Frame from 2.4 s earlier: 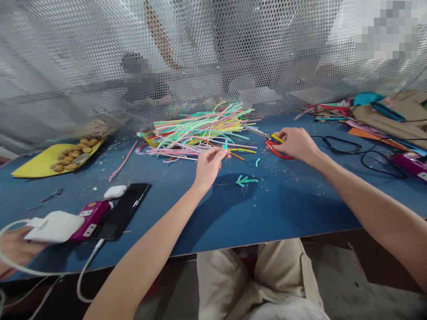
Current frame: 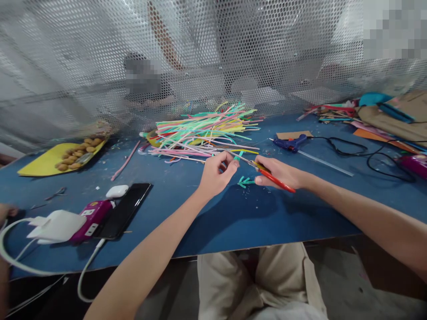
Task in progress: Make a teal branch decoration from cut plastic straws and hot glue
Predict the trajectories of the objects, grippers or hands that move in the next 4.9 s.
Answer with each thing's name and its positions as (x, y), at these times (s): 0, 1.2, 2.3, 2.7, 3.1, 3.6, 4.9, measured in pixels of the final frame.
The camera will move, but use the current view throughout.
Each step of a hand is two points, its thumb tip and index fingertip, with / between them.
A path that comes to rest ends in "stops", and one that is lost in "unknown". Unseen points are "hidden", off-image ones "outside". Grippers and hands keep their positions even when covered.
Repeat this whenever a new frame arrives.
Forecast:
red and yellow scissors: (263, 170) (270, 152) (264, 150) stops
short teal straw piece: (238, 156) (231, 168) (231, 168) (231, 168) (231, 168) (233, 167) (230, 165)
short teal straw piece: (259, 164) (259, 164) (259, 164) (250, 174) (249, 168) (250, 164) (255, 172)
left hand: (238, 162)/(233, 170) (227, 165)/(230, 164) (219, 152)/(224, 150) (228, 157)/(228, 158) (226, 167)/(225, 168) (231, 170)/(231, 170) (237, 164)/(240, 163)
right hand: (253, 182)/(262, 174) (266, 156)/(272, 152) (260, 163)/(260, 163) (253, 170)/(254, 173) (254, 165)/(248, 168) (254, 165)/(246, 157) (260, 170)/(255, 170)

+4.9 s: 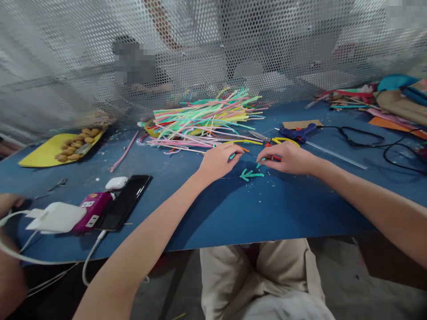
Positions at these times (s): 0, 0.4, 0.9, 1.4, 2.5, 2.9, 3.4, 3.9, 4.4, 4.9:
short teal straw piece: (232, 157) (237, 156) (243, 155) (251, 154) (249, 156) (251, 154) (251, 160) (251, 157) (253, 157) hidden
short teal straw piece: (259, 164) (259, 165) (256, 164) (256, 150) (254, 151) (254, 150) (252, 154) (252, 152) (253, 155) (250, 150)
left hand: (239, 155)/(242, 154) (245, 162)/(247, 162) (248, 164)/(249, 164) (253, 159)/(249, 156) (251, 153)/(249, 156) (253, 157)/(251, 159) (253, 157)/(255, 158) (255, 161)/(255, 159) (258, 160)/(254, 163) (255, 157)/(250, 160)
right hand: (264, 162)/(258, 163) (263, 162)/(261, 164) (258, 162)/(259, 164) (252, 156)/(253, 160) (253, 155)/(252, 155) (252, 155)/(251, 154) (251, 156)/(253, 157) (253, 155)/(251, 156) (254, 152)/(254, 156) (259, 151)/(256, 148)

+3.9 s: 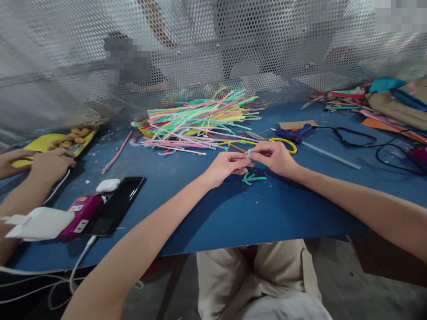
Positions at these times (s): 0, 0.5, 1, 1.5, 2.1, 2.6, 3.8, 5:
red and yellow scissors: (268, 140) (268, 140) (268, 140) (274, 134) (279, 129) (269, 150) (265, 162) (264, 143)
short teal straw piece: (248, 157) (249, 158) hidden hidden (230, 157) stops
short teal straw piece: (249, 153) (250, 155) (247, 150) (235, 139) (226, 136) (232, 137) (239, 144) hidden
left hand: (251, 161)/(252, 160) (255, 161)/(251, 164) (252, 157)/(247, 161) (240, 145)/(237, 150) (232, 141)/(228, 147) (237, 144)/(232, 151) (240, 150)/(237, 157) (230, 144)/(231, 142)
right hand: (249, 156)/(248, 157) (251, 153)/(251, 157) (256, 152)/(253, 148) unknown

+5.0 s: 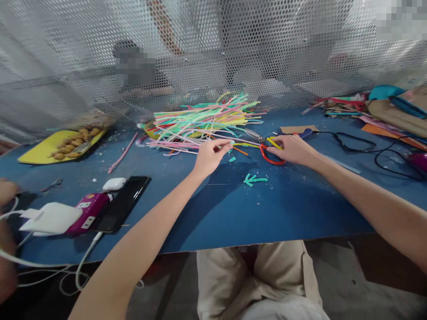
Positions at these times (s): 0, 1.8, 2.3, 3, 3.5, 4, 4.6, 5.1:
blue hot glue gun: (304, 134) (291, 137) (297, 129) (306, 116) (277, 156) (265, 163) (268, 161) (270, 166)
teal straw branch: (254, 180) (255, 174) (242, 143) (245, 181) (243, 179) (238, 171) (239, 171) (243, 184)
left hand: (233, 146)/(233, 145) (250, 175)/(243, 174) (238, 150)/(240, 148) (237, 185)/(236, 186) (232, 179)/(234, 183) (226, 173)/(232, 171) (225, 173)/(231, 169) (229, 181)/(235, 181)
right hand: (269, 148)/(273, 150) (303, 139)/(290, 133) unknown

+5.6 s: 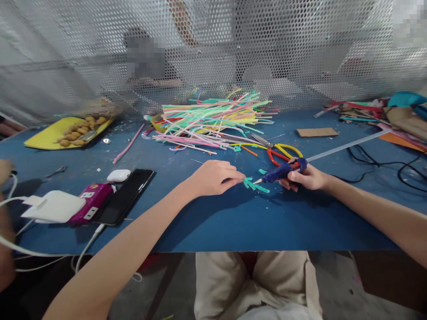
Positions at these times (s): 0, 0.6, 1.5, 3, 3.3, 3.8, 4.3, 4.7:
blue hot glue gun: (284, 170) (284, 170) (317, 130) (321, 140) stops
teal straw branch: (255, 186) (256, 187) (253, 172) (258, 180) (256, 177) stops
left hand: (240, 180)/(244, 181) (241, 181)/(245, 181) (239, 173)/(244, 172) (248, 179)/(247, 177) (246, 178)/(244, 177) stops
right hand: (288, 176)/(290, 187) (288, 176)/(292, 186) (313, 140)/(317, 134) (271, 169)/(269, 171) (273, 175)/(266, 176) (276, 176)/(264, 174) (278, 179)/(281, 179) (274, 168)/(267, 167)

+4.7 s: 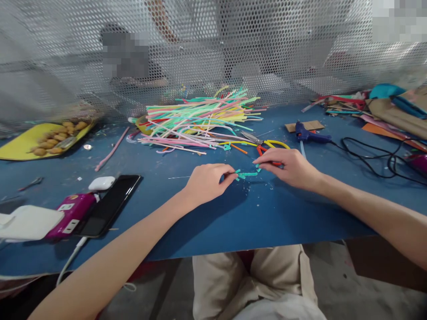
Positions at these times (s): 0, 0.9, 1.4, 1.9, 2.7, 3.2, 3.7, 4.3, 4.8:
short teal straw piece: (258, 166) (251, 175) (249, 175) (248, 175) hidden hidden hidden hidden hidden
left hand: (236, 175)/(233, 177) (242, 179)/(239, 179) (242, 179)/(239, 179) (241, 179)/(239, 179) (239, 178)/(239, 177) (241, 180)/(244, 177) (244, 178)/(243, 178) (243, 178)/(243, 180) (244, 178)/(240, 172)
right hand: (263, 165)/(256, 165) (254, 175)/(255, 178) (254, 177)/(251, 179) (254, 178)/(249, 178) (255, 177)/(252, 172) (255, 175)/(255, 178) (255, 176)/(257, 179) (256, 180)/(253, 179) (255, 177)/(254, 177)

